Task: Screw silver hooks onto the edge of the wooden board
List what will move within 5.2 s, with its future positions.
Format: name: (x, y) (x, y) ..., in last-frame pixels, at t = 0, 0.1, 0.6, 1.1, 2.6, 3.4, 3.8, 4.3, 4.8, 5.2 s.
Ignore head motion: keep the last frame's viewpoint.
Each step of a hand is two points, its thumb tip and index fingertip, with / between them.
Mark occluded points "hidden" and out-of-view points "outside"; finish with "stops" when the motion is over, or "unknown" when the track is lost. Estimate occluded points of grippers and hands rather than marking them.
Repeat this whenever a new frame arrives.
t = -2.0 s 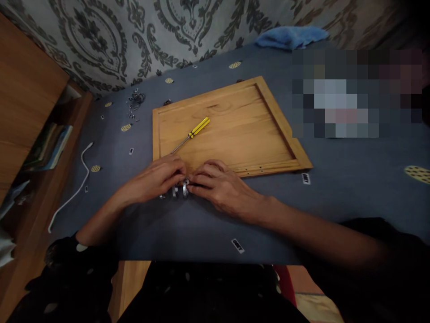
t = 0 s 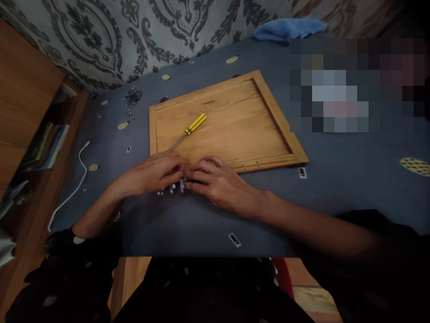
yellow and black screwdriver: (188, 131) (188, 131) (188, 131) (188, 131) (188, 131) (193, 134) (193, 139) (187, 153) (184, 158) (184, 160)
left hand: (183, 172)/(177, 177) (183, 172)/(177, 176) (183, 172)/(177, 176) (184, 174)/(179, 172) (185, 193)/(177, 159) (185, 192)/(178, 163) (184, 193)/(179, 165) (187, 193)/(179, 164) (189, 198)/(178, 165) (187, 193)/(177, 162)
right hand: (191, 186)/(185, 186) (191, 186)/(185, 186) (191, 185)/(185, 187) (191, 185)/(185, 187) (192, 188)/(183, 190) (198, 137)/(196, 134) (184, 143)/(190, 140) (181, 162)/(183, 157) (180, 166)/(179, 163) (181, 168)/(179, 165)

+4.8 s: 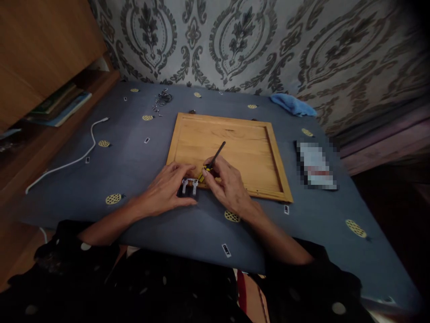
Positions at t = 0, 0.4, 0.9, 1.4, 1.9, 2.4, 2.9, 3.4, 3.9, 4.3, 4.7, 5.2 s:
yellow and black screwdriver: (210, 166) (209, 167) (208, 168) (209, 168) (225, 158) (234, 157) (252, 153) (242, 169) (229, 171) (224, 171) (219, 172) (211, 162)
right hand: (203, 171)/(202, 168) (203, 173)/(202, 170) (204, 174)/(204, 173) (205, 173)/(203, 171) (218, 162)/(215, 146) (234, 153)/(229, 147) (240, 146)/(236, 151) (217, 168)/(215, 179) (209, 170)/(209, 183) (206, 171)/(207, 183) (202, 172)/(200, 181) (195, 170)/(195, 173)

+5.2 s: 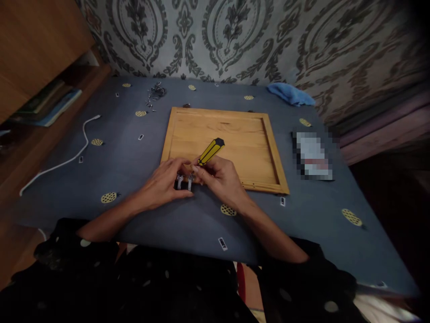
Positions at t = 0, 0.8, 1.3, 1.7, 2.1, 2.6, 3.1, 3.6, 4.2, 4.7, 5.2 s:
yellow and black screwdriver: (204, 157) (205, 151) (211, 152) (211, 152) (215, 153) (210, 152) (200, 151) (205, 153) stops
right hand: (188, 165)/(190, 168) (189, 154)/(193, 153) (202, 150)/(209, 153) (212, 149)/(203, 146) (211, 152)/(210, 148) (201, 150)/(208, 151) (188, 150)/(197, 151) (197, 152)/(202, 151) (198, 155)/(201, 154) (199, 155)/(204, 154) (201, 153)/(205, 152)

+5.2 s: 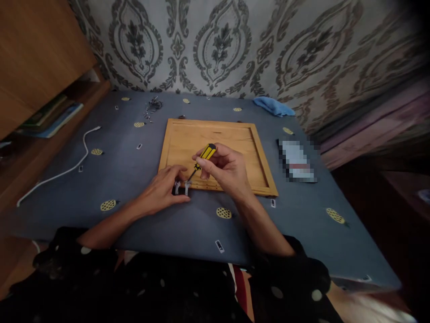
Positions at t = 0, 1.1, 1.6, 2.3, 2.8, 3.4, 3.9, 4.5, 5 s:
right hand: (196, 159)/(199, 159) (198, 153)/(207, 158) (193, 159)/(208, 160) (201, 150)/(217, 157) (194, 155)/(210, 160) (190, 159)/(202, 158) (190, 161)/(200, 160) (198, 153)/(208, 159) (199, 153)/(198, 154)

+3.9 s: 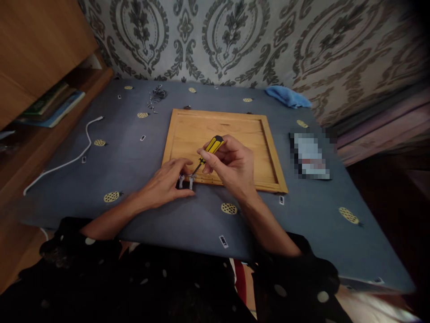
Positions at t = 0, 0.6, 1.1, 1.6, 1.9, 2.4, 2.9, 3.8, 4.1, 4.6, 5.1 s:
right hand: (196, 154)/(206, 153) (205, 145)/(215, 152) (207, 145)/(204, 146) (200, 151)/(201, 146) (198, 151)/(213, 152) (197, 150)/(215, 153) (201, 150)/(207, 151) (202, 148)/(203, 145) (203, 147)/(210, 148) (205, 144)/(214, 150) (200, 149)/(214, 152)

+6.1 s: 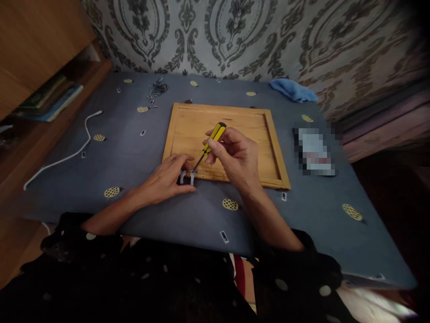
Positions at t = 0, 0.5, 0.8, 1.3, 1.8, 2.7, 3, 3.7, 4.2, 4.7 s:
yellow and black screwdriver: (210, 145) (209, 144) (209, 144) (209, 148) (206, 148) (207, 147) (202, 151) (204, 148) (210, 143) (211, 142)
right hand: (205, 141)/(207, 141) (207, 140)/(211, 144) (208, 138)/(211, 143) (200, 146)/(213, 148) (198, 148)/(202, 150) (201, 146)/(203, 147) (194, 154)/(198, 155) (194, 149)/(204, 155) (206, 138)/(214, 148) (204, 139)/(212, 147)

